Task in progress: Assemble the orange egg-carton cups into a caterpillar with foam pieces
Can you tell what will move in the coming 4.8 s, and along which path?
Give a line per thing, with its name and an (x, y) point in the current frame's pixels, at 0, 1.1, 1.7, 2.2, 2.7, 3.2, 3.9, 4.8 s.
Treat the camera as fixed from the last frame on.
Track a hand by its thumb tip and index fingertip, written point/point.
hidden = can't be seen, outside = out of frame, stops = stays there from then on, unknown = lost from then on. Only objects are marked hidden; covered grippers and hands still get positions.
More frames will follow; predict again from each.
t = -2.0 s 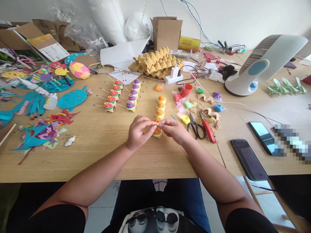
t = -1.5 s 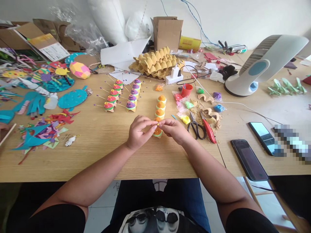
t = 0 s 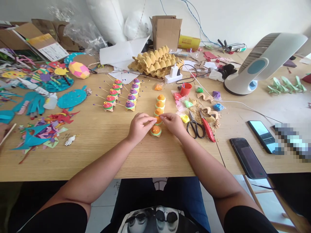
right hand: (160, 117)/(158, 118) (159, 119)/(157, 119) (160, 118)/(158, 119) (157, 122)/(154, 124) (160, 116)/(161, 118) (156, 124)/(155, 127) (160, 119)/(161, 122) (157, 119)/(159, 125)

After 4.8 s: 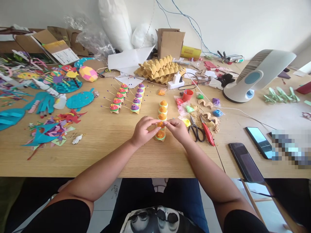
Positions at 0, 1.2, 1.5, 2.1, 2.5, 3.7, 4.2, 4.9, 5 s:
left hand: (160, 126)/(161, 121) (157, 124)/(158, 125) (157, 124)/(157, 125) (160, 128)/(160, 128) (159, 128)/(160, 128) (160, 129)/(161, 129) stops
right hand: (161, 122)/(162, 128) (221, 167)/(222, 163) (236, 169)/(240, 165) (169, 142)/(169, 137) (180, 139)/(179, 136) (179, 155)/(178, 155) (172, 122)/(168, 126) (163, 129)/(163, 131) (164, 128)/(165, 131)

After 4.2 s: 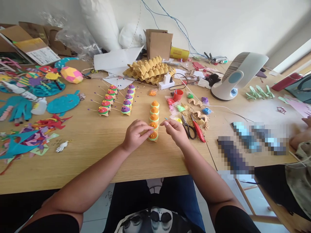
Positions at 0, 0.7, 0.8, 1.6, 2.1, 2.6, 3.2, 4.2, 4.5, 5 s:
right hand: (163, 122)/(160, 126) (155, 130)/(155, 132) (156, 128)/(157, 131) (155, 130)/(154, 132) (160, 124)/(158, 131) (160, 123)/(158, 128) (158, 125)/(158, 130) (156, 126)/(156, 131) (157, 124)/(157, 133) (153, 128)/(155, 134)

